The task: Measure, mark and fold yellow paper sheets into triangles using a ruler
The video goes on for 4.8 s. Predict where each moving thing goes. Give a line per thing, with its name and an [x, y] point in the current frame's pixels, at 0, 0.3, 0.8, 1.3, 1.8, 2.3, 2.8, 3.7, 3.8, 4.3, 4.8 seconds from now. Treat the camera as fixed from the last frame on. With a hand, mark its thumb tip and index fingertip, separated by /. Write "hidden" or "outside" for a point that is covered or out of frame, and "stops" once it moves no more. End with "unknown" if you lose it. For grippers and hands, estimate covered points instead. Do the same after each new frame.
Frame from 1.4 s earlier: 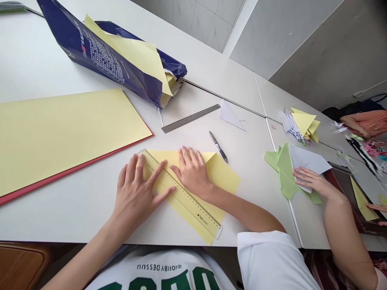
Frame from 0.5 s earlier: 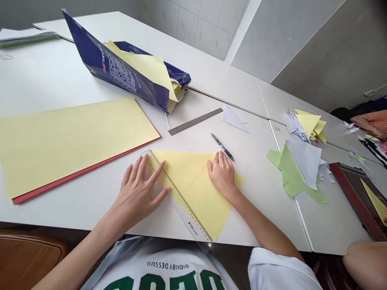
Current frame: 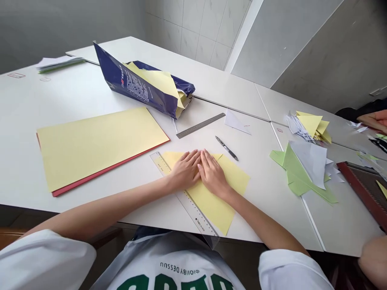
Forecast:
yellow paper sheet with folded corners: [212, 187] [208, 187] [211, 181] [204, 182] [206, 193] [210, 191] [206, 188] [195, 192] stops
clear plastic ruler: [184, 197] [184, 197] [184, 197] [158, 203] [152, 195] stops
left hand: [203, 169]/[204, 154] [181, 169]/[173, 152] [181, 172]/[184, 155] [171, 179]/[174, 156] [200, 172]/[210, 164] [206, 174]/[210, 164] [203, 169]/[209, 159] [201, 172]/[203, 162] [201, 173]/[203, 162] [203, 173]/[205, 160] [204, 174]/[207, 155]
right hand: [199, 166]/[201, 153] [198, 168]/[202, 154] [182, 166]/[184, 152] [213, 157]/[218, 146] [218, 157]/[215, 148] [236, 160]/[239, 156] [234, 155]/[237, 152] [229, 170]/[217, 159] [226, 174]/[213, 164] [215, 183]/[208, 172] [213, 185]/[208, 172]

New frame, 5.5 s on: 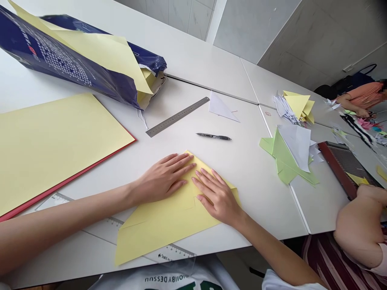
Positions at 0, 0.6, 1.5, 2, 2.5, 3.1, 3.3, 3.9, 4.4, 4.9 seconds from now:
right hand: [200, 195]/[191, 179] [200, 196]/[192, 180] [200, 199]/[193, 180] [199, 198]/[192, 179] [187, 178]/[196, 158] [187, 174]/[194, 154] [187, 174]/[193, 154] [179, 167]/[193, 151] [205, 186]/[219, 169] [208, 192]/[222, 174]

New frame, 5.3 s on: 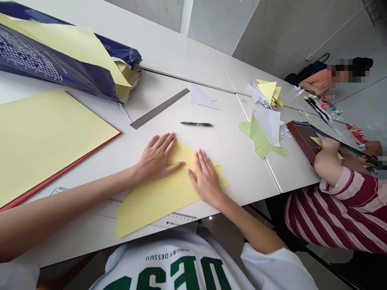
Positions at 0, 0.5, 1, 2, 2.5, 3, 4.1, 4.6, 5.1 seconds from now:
yellow paper sheet with folded corners: [169, 189] [172, 183] [172, 180] [200, 176] [309, 115] [257, 136] stops
flat yellow paper sheet: [44, 140] [44, 140] [44, 140] [44, 140] [44, 140] [44, 140] outside [53, 195] [160, 189]
clear plastic ruler: [120, 209] [120, 209] [120, 209] [120, 209] [120, 209] [120, 209] [151, 211] [215, 161] [175, 172]
left hand: [183, 162]/[177, 139] [175, 148]/[180, 137] [152, 182]/[145, 163] [206, 194]/[208, 182] [91, 161]/[100, 137] [83, 161]/[72, 143] [65, 157]/[75, 164] [122, 183]/[130, 178] [186, 213]/[192, 203]
right hand: [187, 171]/[195, 153] [201, 179]/[212, 161] [201, 179]/[212, 161] [202, 182]/[190, 185] [336, 119]/[341, 111] [243, 129]/[245, 125] [189, 223]/[170, 212] [232, 197]/[228, 178] [203, 187]/[195, 173]

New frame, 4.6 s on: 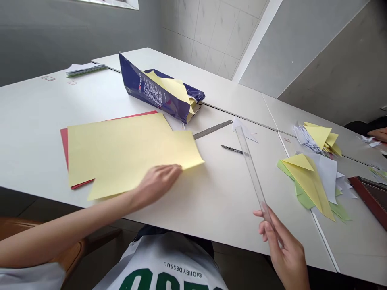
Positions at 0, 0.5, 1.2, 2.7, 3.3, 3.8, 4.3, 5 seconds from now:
flat yellow paper sheet: [148, 165] [199, 189] [220, 183] [215, 182] [217, 177] stops
clear plastic ruler: [255, 181] [215, 180] [202, 197] [191, 211] [189, 205] [190, 204] [191, 205] [194, 202]
black and silver pen: [235, 151] [235, 151] [235, 151] [224, 177] stops
left hand: [177, 174]/[180, 173] [216, 222]/[222, 216] [195, 194]/[191, 181] [192, 208]/[183, 181] stops
right hand: [266, 228]/[264, 206] [234, 206]/[229, 189] [218, 234]/[215, 212] [207, 176]/[214, 165] [207, 176]/[213, 164] [208, 176]/[213, 164] [208, 175]/[213, 164] [210, 173]/[214, 163]

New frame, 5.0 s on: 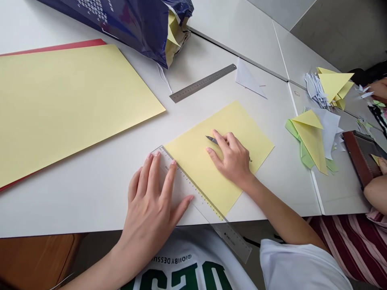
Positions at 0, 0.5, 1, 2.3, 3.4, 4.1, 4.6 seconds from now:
black and silver pen: [228, 148] [231, 147] [234, 147] [261, 165] [253, 196] [259, 195] [237, 270]
left hand: [191, 194]/[176, 163] [193, 196]/[180, 162] [199, 200]/[180, 160] [192, 196]/[180, 162] [194, 197]/[181, 161] [192, 196]/[182, 161] [191, 192]/[174, 160]
right hand: [209, 148]/[213, 132] [210, 147]/[214, 131] [211, 145]/[215, 130] [243, 173]/[229, 171] [214, 195]/[229, 206] [218, 191]/[229, 204] [218, 234]/[218, 238]

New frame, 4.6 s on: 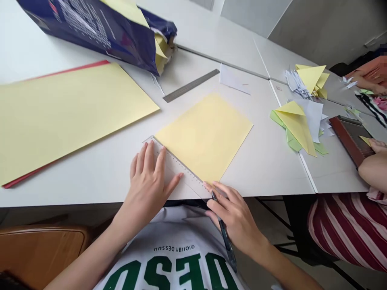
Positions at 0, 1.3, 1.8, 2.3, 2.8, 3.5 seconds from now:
flat yellow paper sheet: [207, 137] [193, 185] [187, 173] stops
clear plastic ruler: [187, 179] [208, 154] [214, 153] [214, 154] [213, 151] [213, 151]
black and silver pen: [224, 230] [240, 185] [244, 182] stops
left hand: [182, 172]/[166, 147] [183, 159]/[183, 143] [181, 151]/[184, 126] [181, 150]/[182, 136] [182, 150]/[187, 128] [182, 151]/[184, 133]
right hand: [209, 209]/[209, 212] [234, 170]/[228, 173] [237, 178]/[237, 181] [236, 180]/[235, 182] [237, 179]/[235, 179] [237, 176]/[235, 177]

